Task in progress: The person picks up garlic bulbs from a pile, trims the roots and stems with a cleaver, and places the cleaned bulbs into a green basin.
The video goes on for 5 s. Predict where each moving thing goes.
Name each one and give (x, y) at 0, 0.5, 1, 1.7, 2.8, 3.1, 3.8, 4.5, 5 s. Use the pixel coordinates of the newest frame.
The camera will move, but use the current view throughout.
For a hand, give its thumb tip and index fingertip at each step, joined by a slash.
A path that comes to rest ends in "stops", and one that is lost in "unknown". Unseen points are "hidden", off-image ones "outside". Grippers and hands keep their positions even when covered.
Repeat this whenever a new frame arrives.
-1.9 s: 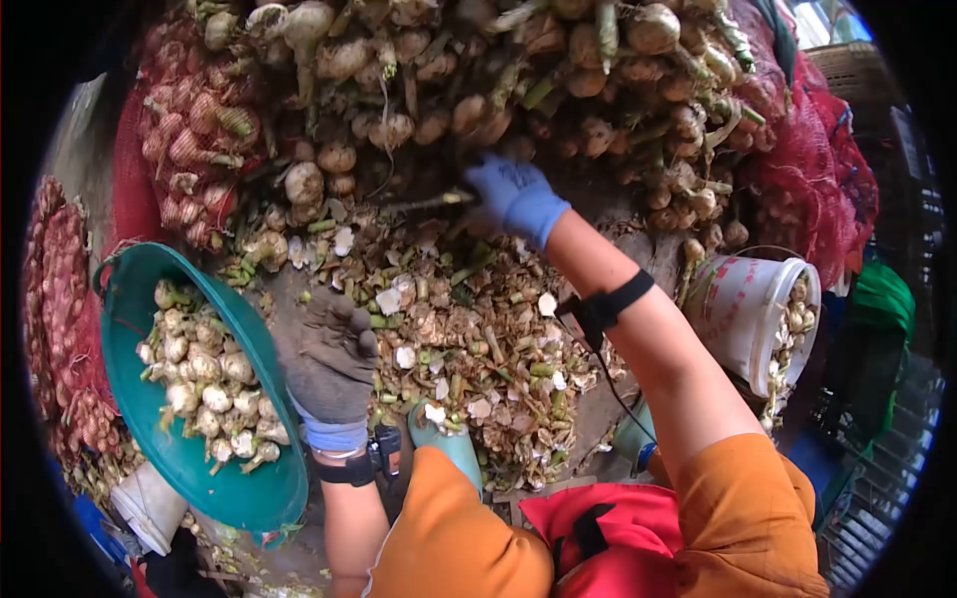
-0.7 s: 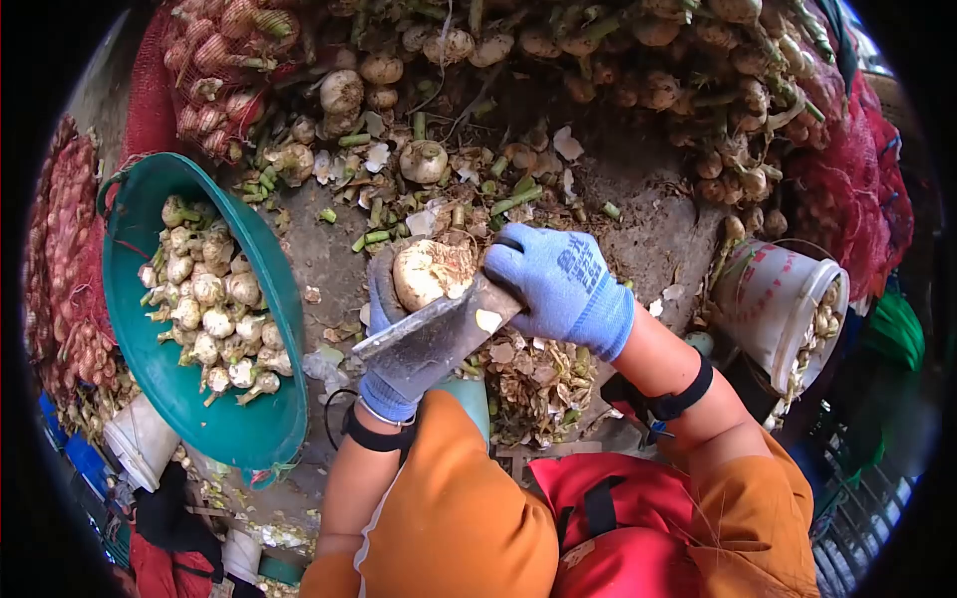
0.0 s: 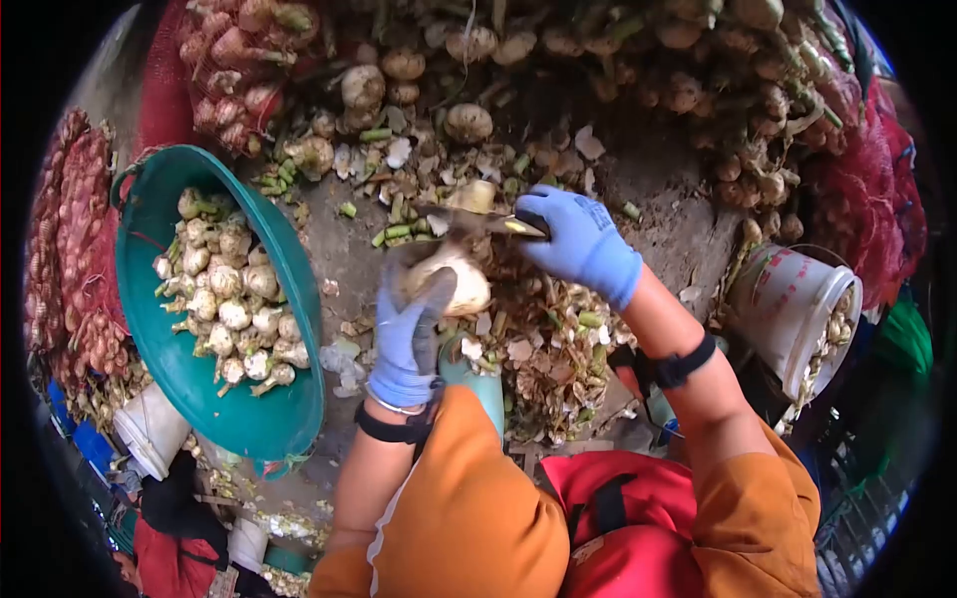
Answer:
cleaver: (471, 221) (406, 143) (436, 346) (515, 148) (541, 192) (480, 284) (541, 171) (511, 247) (459, 328)
garlic bulb: (456, 284) (197, 307) hidden hidden hidden hidden hidden hidden hidden
garlic bulb: (468, 123) (429, 210) (442, 275) (475, 270) hidden hidden hidden hidden hidden
garlic bulb: hidden hidden hidden hidden (502, 249) (463, 258) (480, 281) hidden hidden
garlic bulb: hidden hidden hidden hidden hidden hidden hidden (471, 247) (454, 275)
left hand: (444, 274)/(433, 240) (454, 250)/(411, 201) (442, 290)/(450, 256) (514, 295)/(453, 212) (510, 302)/(466, 225) (505, 307)/(462, 244) (511, 292)/(466, 215) (482, 274)/(481, 244) (469, 304)/(440, 251)
right hand: (526, 239)/(524, 218) (434, 215)/(437, 211) (510, 314)/(500, 284) (498, 233)/(496, 235) (534, 256)/(539, 224) (537, 286)/(534, 254) (515, 256)/(511, 252) (517, 316)/(510, 291) (530, 303)/(527, 274)

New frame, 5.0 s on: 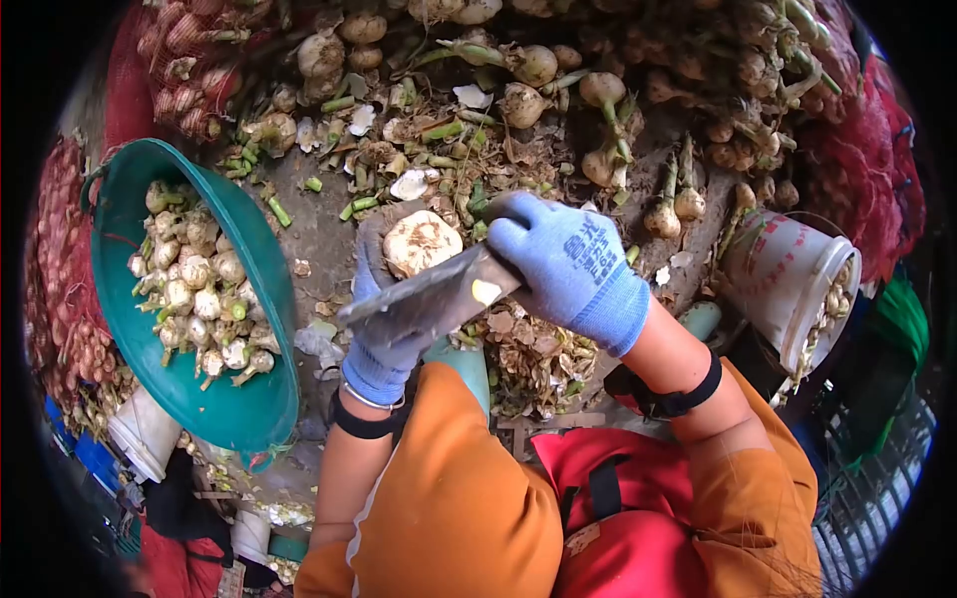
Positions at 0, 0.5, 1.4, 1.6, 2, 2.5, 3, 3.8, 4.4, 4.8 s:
cleaver: (426, 303) (502, 131) (468, 103) (388, 323) (490, 184) (497, 181) (453, 207) (505, 115) (451, 145) (524, 121)
garlic bulb: (422, 245) (455, 263) (206, 235) hidden hidden hidden hidden hidden hidden hidden
garlic bulb: (520, 105) (520, 105) (398, 219) (404, 242) (439, 322) (335, 268) hidden hidden hidden hidden
garlic bulb: hidden hidden hidden hidden hidden hidden (397, 222) (431, 300) (389, 266) (376, 278)
left hand: (436, 277)/(404, 219) (498, 307)/(439, 212) (437, 252)/(375, 189) (397, 274)/(447, 231) (468, 339)/(416, 240) (306, 269)/(317, 225) (416, 249)/(399, 199) (468, 342)/(413, 239) (389, 270)/(391, 251) (369, 276)/(365, 225)
right hand: (504, 273)/(499, 240) (508, 210)/(508, 212) (447, 214)/(457, 202) (476, 266)/(465, 230) (504, 194)/(511, 184) (525, 190)/(530, 174) (468, 274)/(468, 248) (495, 182)/(496, 182) (490, 197)/(499, 186) (518, 202)/(506, 192)

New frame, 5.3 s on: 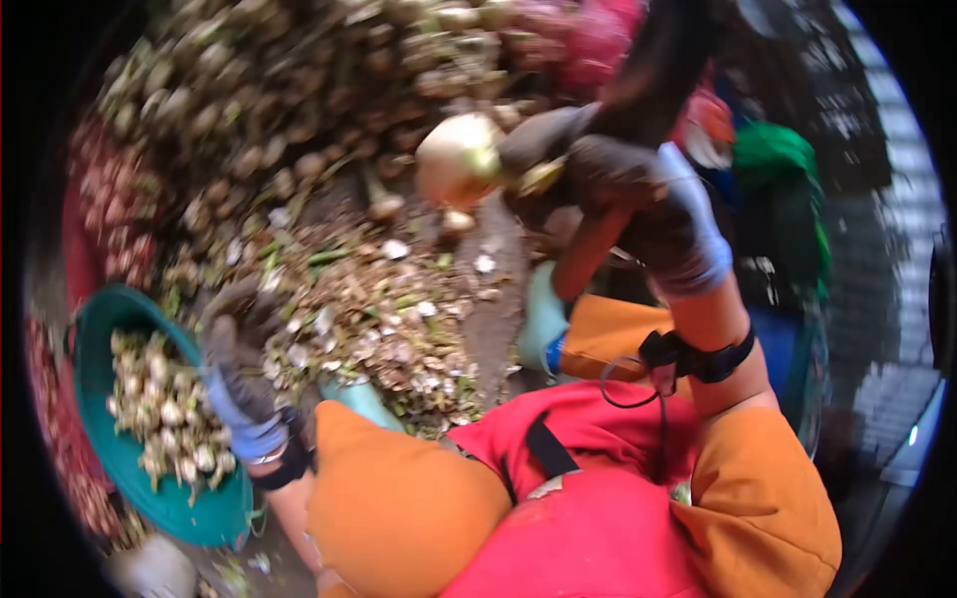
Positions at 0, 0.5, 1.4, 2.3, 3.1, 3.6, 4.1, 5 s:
cleaver: (658, 67) (876, 418) (462, 226) (385, 285) (366, 228) (351, 217) (404, 312) (429, 203)
garlic bulb: (456, 224) (456, 224) hidden (372, 281) (192, 395) hidden hidden hidden
garlic bulb: (386, 205) (386, 205) (386, 205) (386, 205) (386, 205) (367, 234) (382, 279) (234, 352)
left hand: (218, 323)/(238, 287) outside/(186, 563) (464, 316)/(444, 281) (419, 246)/(376, 233) (214, 355)/(227, 311) (385, 299)/(359, 287) (426, 281)/(372, 262) (232, 330)/(246, 296)
right hand: (610, 199)/(566, 160) (860, 424)/(853, 398) (484, 240)/(474, 228) (421, 248)/(411, 231) (396, 218)/(381, 206) (380, 240)/(374, 233) (430, 274)/(420, 253) (464, 215)/(460, 202)

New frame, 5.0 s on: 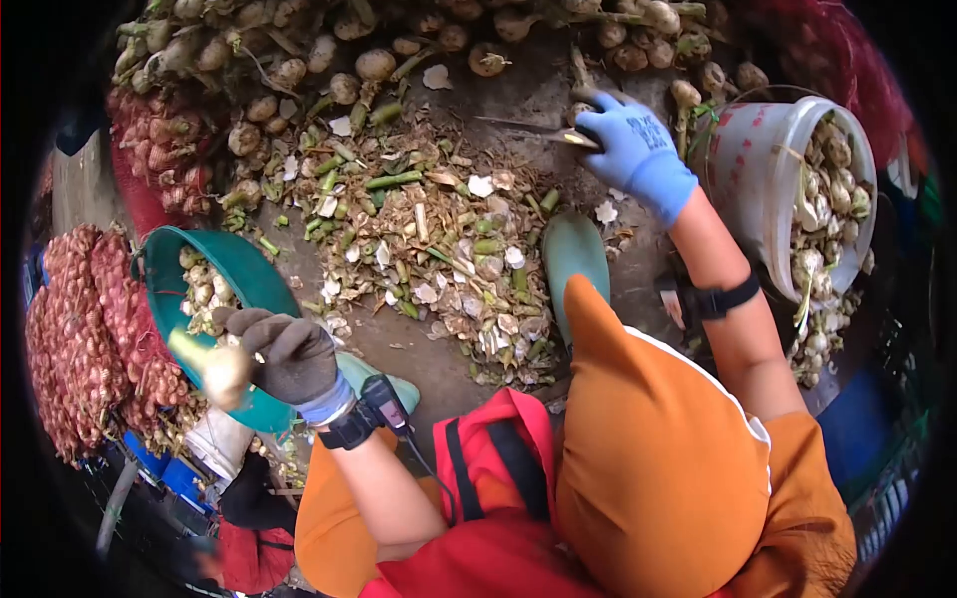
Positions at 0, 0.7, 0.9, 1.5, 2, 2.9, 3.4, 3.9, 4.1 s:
cleaver: (531, 129) (447, 294) (455, 274) (508, 137) (444, 199) (422, 259) (466, 174) (457, 53) (479, 78)
garlic bulb: (585, 114) (449, 239) (448, 240) (344, 278) hidden hidden hidden hidden hidden
garlic bulb: (486, 60) (486, 60) (486, 60) (486, 60) (435, 181) (424, 205) (434, 207) (190, 323) hidden
left hand: (229, 335)/(234, 304) (499, 270)/(432, 218) (493, 283)/(437, 230) (310, 272)/(313, 243) (433, 218)/(429, 182) (455, 230)/(408, 188) (441, 206)/(430, 185) (299, 230)/(329, 187) (445, 209)/(421, 177)
right hand: (580, 154)/(579, 134) (516, 255)/(502, 224) (516, 225)/(509, 201) (529, 153)/(528, 139) (490, 245)/(488, 225) (494, 216)/(477, 183) (462, 183)/(461, 171) (501, 76)/(506, 63) (472, 148)/(468, 151)

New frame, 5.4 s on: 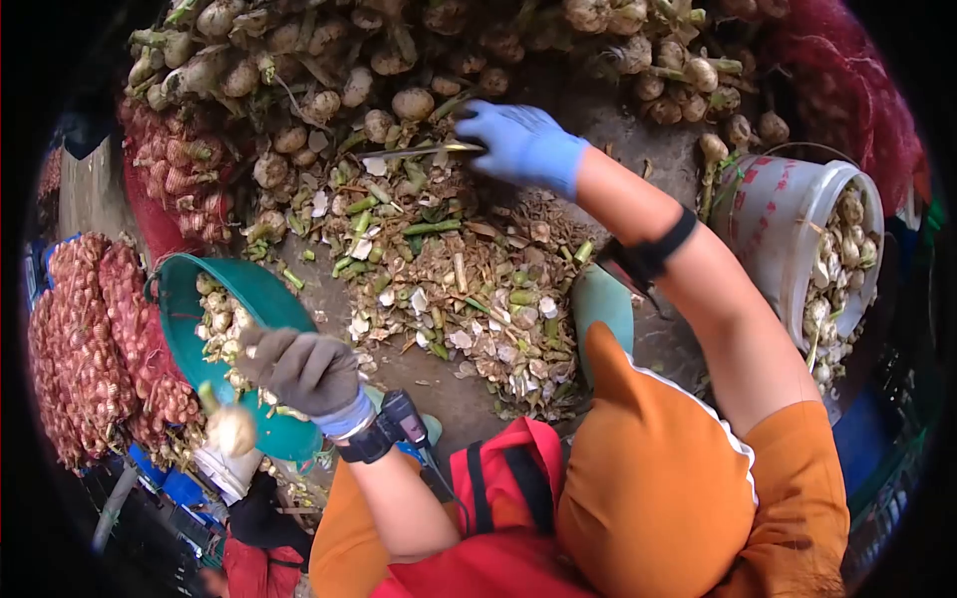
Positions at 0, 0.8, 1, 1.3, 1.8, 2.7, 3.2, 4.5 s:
cleaver: (416, 151) (454, 317) (473, 283) (466, 181) (408, 193) (520, 224) (523, 212) (482, 292)
garlic bulb: hidden (453, 272) (453, 270) (464, 290) (218, 370) hidden hidden hidden
garlic bulb: hidden (447, 113) (447, 113) (447, 113) (447, 113) (482, 302) (419, 291) hidden
garlic bulb: (413, 103) (413, 103) (413, 103) (413, 103) (413, 103) (413, 103) (413, 103) (471, 258)
left hand: (245, 350)/(256, 316) (496, 292)/(437, 254) (498, 310)/(455, 270) (499, 307)/(443, 253) (292, 300)/(325, 259) (526, 312)/(474, 265) (392, 299)/(393, 269) (512, 288)/(467, 237)
right hand: (481, 163)/(474, 146) (514, 280)/(503, 251) (533, 249)/(525, 225) (487, 262)/(490, 256) (455, 189)/(451, 173) (543, 242)/(539, 225) (555, 233)/(553, 221) (554, 267)/(540, 234)

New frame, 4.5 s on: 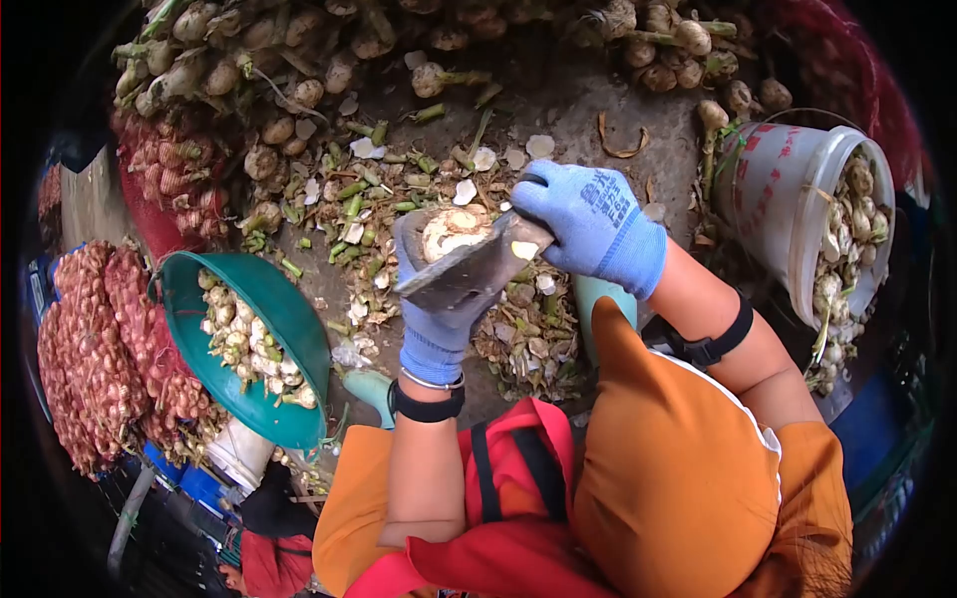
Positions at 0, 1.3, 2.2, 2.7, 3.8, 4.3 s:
cleaver: (467, 269) (407, 199) (508, 156) (501, 186) (543, 154) (492, 275)
garlic bulb: (428, 79) (388, 212) (506, 263) (481, 274) hidden hidden
left hand: (498, 263)/(449, 213) (413, 211)/(423, 192) (503, 270)/(458, 229) (405, 254)/(421, 227) (523, 268)/(519, 215) (515, 284)/(493, 241)
right hand: (542, 240)/(525, 206) (454, 231)/(453, 217) (530, 232)/(523, 224) (555, 212)/(552, 186) (545, 234)/(523, 204) (557, 285)/(550, 252)

